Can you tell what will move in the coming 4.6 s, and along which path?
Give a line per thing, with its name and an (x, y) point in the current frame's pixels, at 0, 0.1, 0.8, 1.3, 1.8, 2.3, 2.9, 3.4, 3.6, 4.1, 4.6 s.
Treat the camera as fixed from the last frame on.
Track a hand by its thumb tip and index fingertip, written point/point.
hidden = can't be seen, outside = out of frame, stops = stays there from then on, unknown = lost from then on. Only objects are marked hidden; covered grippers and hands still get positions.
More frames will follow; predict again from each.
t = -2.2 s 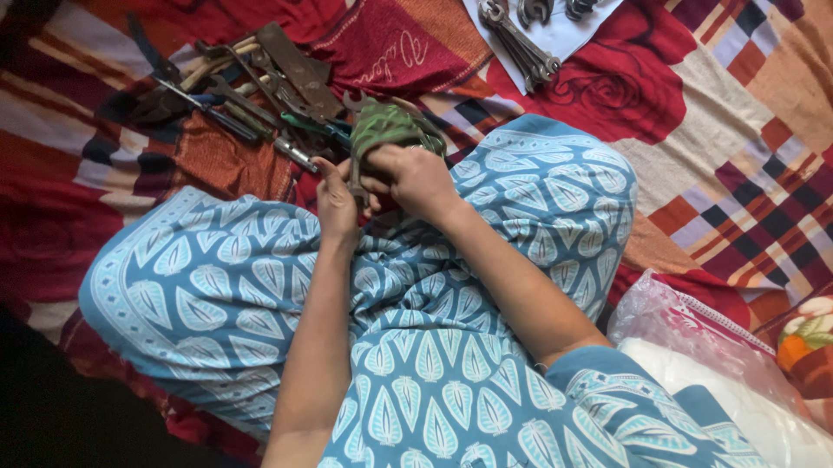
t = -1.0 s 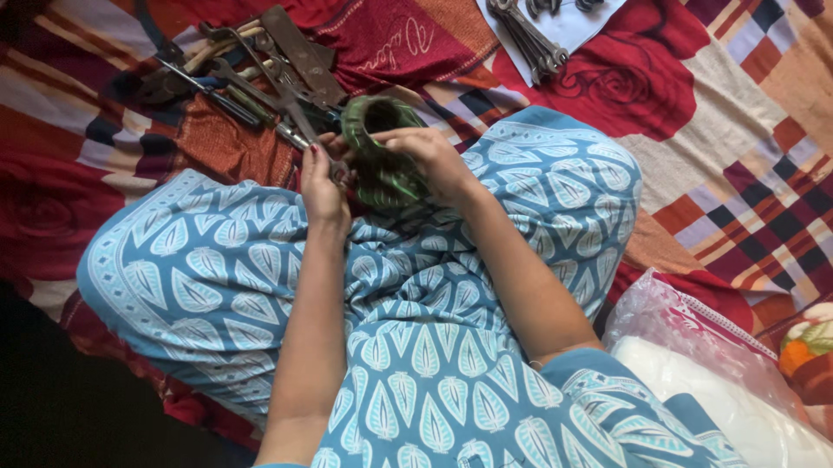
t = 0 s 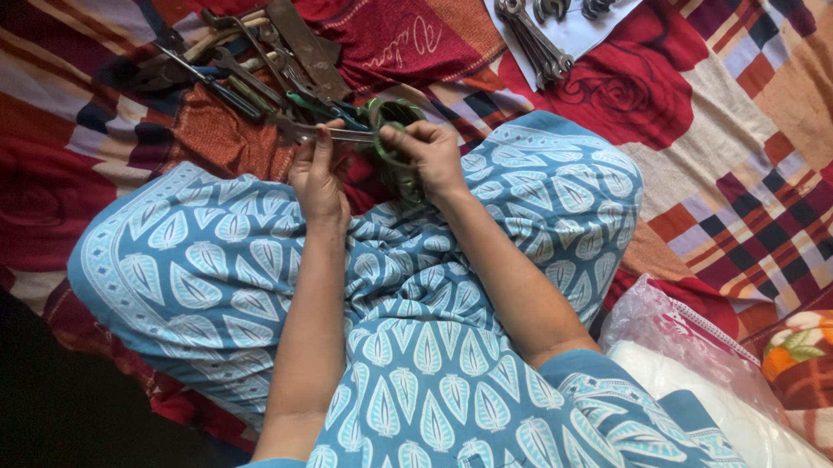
green striped cloth: (393, 140) (398, 137) (414, 122) (402, 139) (412, 135) (407, 146) (400, 143) (403, 139) (428, 125) (438, 122) (419, 141)
long open-end wrench: (341, 135) (352, 137) (322, 138) (352, 138) (369, 144) (383, 132) (395, 117) (413, 113) (418, 129) (421, 133) (369, 98)
left hand: (323, 129)/(332, 122) (335, 133)/(341, 128) (310, 136)/(310, 132) (338, 138)/(340, 128) (322, 133)/(358, 141) (349, 139)/(376, 134) (369, 153)/(378, 145) (381, 154)/(393, 144) (391, 158)/(400, 147) (393, 159)/(403, 150) (361, 144)/(370, 130)
right hand: (389, 129)/(393, 142) (401, 115)/(403, 135) (435, 108)/(425, 86) (405, 123)/(396, 126) (425, 103)/(431, 111) (419, 115)/(409, 108) (396, 137)/(390, 132) (414, 130)/(407, 118) (451, 97)/(446, 91) (466, 88)/(456, 87) (441, 118)/(433, 100)

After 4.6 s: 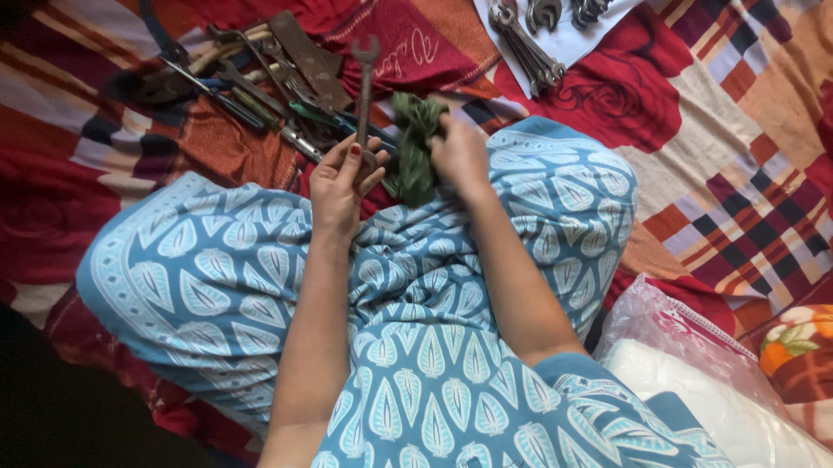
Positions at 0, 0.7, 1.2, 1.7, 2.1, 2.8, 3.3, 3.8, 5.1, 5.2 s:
green striped cloth: (414, 146) (408, 122) (408, 122) (408, 122) (408, 122) (408, 122) (394, 146) (399, 125) (416, 113) (406, 111)
long open-end wrench: (364, 104) outside outside outside stops
short open-end wrench: hidden hidden hidden hidden hidden (318, 110) (340, 121) (350, 128) stops
green and blue handled pliers: (323, 118) (323, 118) (323, 118) (323, 118) (302, 95) (359, 49) stops
left hand: (357, 148)/(366, 135) (370, 139)/(353, 111) (367, 128)/(363, 107) (361, 130)/(358, 115) (320, 140)/(302, 131) (319, 139)/(297, 130) (344, 139)/(338, 116) (357, 150)/(346, 118) (343, 144)/(344, 124) (346, 145)/(349, 127)
right hand: (435, 123)/(427, 106) outside outside outside (315, 108)/(307, 66) (322, 109)/(333, 109) (392, 107)/(421, 121) (435, 95)/(430, 110) (438, 93)/(426, 82) (420, 103)/(406, 97)

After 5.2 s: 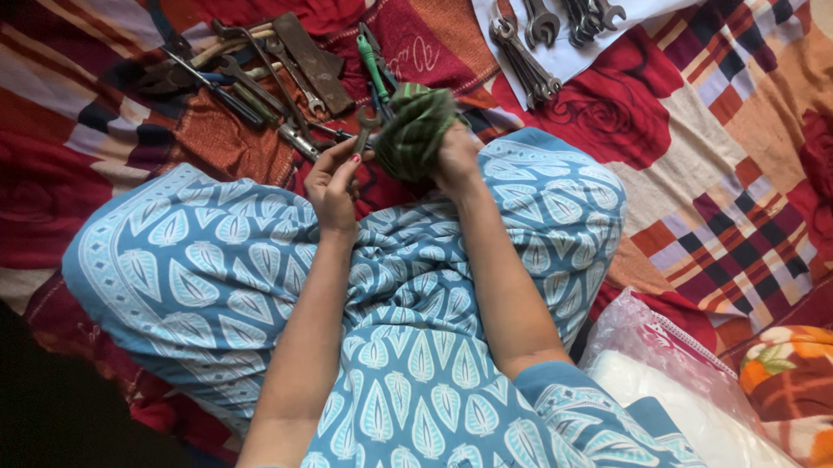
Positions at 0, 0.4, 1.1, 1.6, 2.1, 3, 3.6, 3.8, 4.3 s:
green striped cloth: (414, 130) (395, 140) (393, 143) (396, 146) (414, 126) (388, 147) (385, 165) (413, 146) (399, 145)
short open-end wrench: (361, 143) (377, 150) (377, 155) (383, 160) (365, 150) (356, 149) (340, 145) (386, 138) (362, 153)
left hand: (353, 160)/(356, 142) (367, 162)/(373, 150) (365, 163)/(370, 152) (367, 168)/(373, 159) (356, 155)/(363, 144) (353, 149)/(363, 145) (308, 143)/(315, 137) (343, 150)/(342, 137) (332, 146)/(339, 149)
right hand: (427, 123)/(414, 116) (397, 138)/(390, 124) (402, 144)/(395, 132) (403, 160)/(396, 145) (449, 107)/(438, 98) (378, 162)/(369, 165) (394, 152)/(392, 162) (432, 111)/(423, 114) (396, 137)/(407, 139)

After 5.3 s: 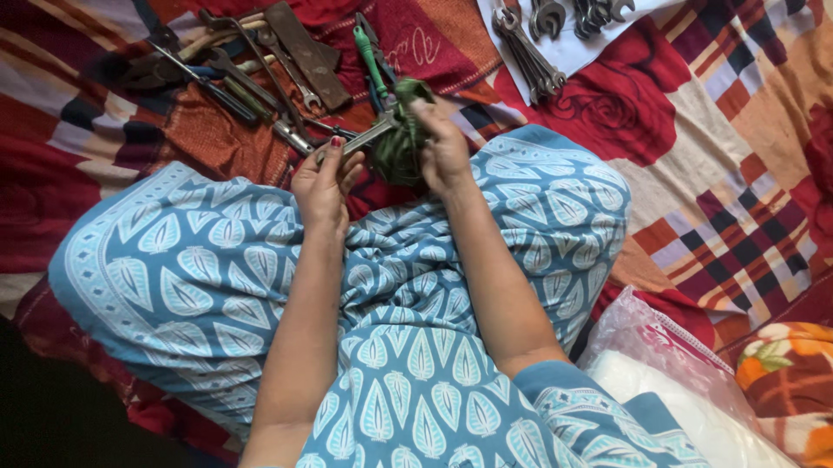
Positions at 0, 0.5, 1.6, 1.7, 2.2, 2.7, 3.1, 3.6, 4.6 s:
green striped cloth: (401, 135) (405, 148) (419, 133) (418, 134) (419, 133) (406, 136) (410, 131) (407, 135) (415, 130)
short open-end wrench: (367, 137) (384, 144) (375, 125) (383, 127) (382, 139) (392, 150) (397, 148) (393, 138) (381, 134)
left hand: (331, 143)/(336, 142) (356, 150)/(362, 146) (341, 144)/(347, 136) (357, 149)/(362, 140) (370, 165)/(375, 161) (384, 169)/(391, 166) (381, 168)/(387, 163) (376, 163)/(373, 147) (352, 148)/(353, 134)
right hand: (419, 106)/(409, 98) (420, 106)/(412, 111) (399, 136)/(394, 121) (405, 131)/(401, 117) (394, 140)/(388, 135) (413, 117)/(407, 114) (439, 111)/(435, 101) (438, 109)/(428, 106) (422, 113)/(413, 102)

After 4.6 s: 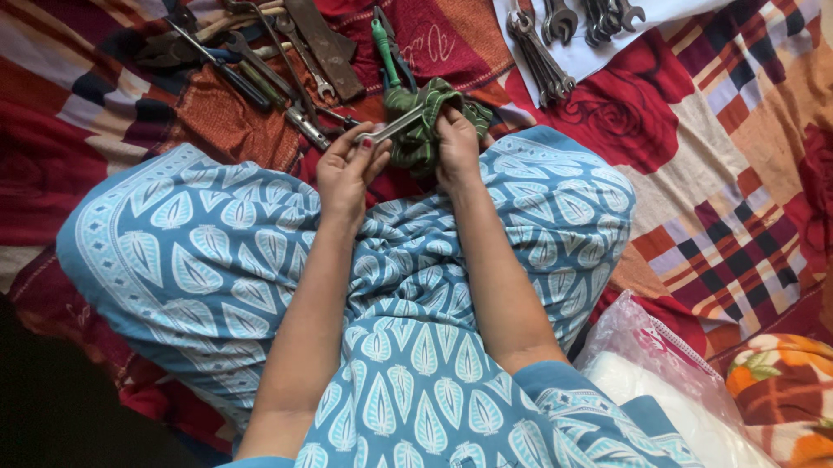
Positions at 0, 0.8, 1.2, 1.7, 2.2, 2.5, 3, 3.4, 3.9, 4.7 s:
green striped cloth: (429, 124) (407, 131) (418, 136) (435, 128) (426, 129) stops
short open-end wrench: (397, 125) (372, 113) (393, 112) (399, 113) (441, 90) outside (575, 16) (548, 47) stops
slim steel wrench: (306, 60) (306, 60) (306, 60) (306, 60) (306, 60) (306, 60) (306, 60) (306, 60) (309, 65) (368, 109)
left hand: (365, 138)/(367, 124) (344, 133)/(344, 119) (361, 138)/(363, 123) (361, 141)/(359, 125) (420, 162)/(418, 129) (410, 147)/(415, 138) (412, 147)/(420, 141) (360, 118)/(357, 108) (338, 97)/(291, 66) (356, 143)/(362, 124)
right hand: (436, 108)/(427, 96) (409, 131)/(393, 124) (399, 149)/(390, 130) (439, 118)/(433, 106) (445, 87)/(437, 81) (568, 27)/(577, 4) (572, 49)/(575, 23) (570, 45)/(571, 14) (471, 108)/(468, 102) (444, 114)/(429, 110)

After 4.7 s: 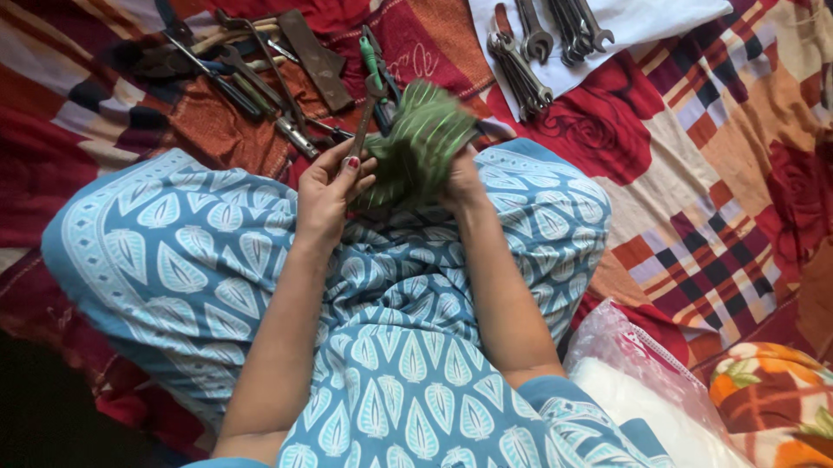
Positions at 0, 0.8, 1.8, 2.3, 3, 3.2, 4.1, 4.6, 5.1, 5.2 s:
green striped cloth: (416, 146) (427, 140) (412, 144) (413, 135) (381, 168) (378, 168) (377, 159) (381, 153) (389, 152) (390, 150)
slim steel wrench: (363, 127) (399, 143) (379, 151) (376, 143) (329, 153) (330, 152) (343, 142) (351, 141) (354, 137) (367, 139)
left hand: (352, 159)/(358, 141) (372, 171)/(373, 158) (351, 163)/(354, 154) (366, 164)/(361, 146) (309, 142)/(315, 139) (300, 145)/(305, 139) (301, 146)/(303, 137) (313, 143)/(318, 136) (320, 147)/(322, 137) (338, 151)/(339, 139)
right hand: (437, 134)/(422, 129) (463, 118)/(457, 108) (424, 137)/(424, 129) (410, 136)/(399, 128) (374, 175)/(369, 182) (384, 159)/(375, 156) (391, 141)/(381, 138) (397, 143)/(398, 138) (405, 134)/(395, 128) (401, 136)/(395, 128)

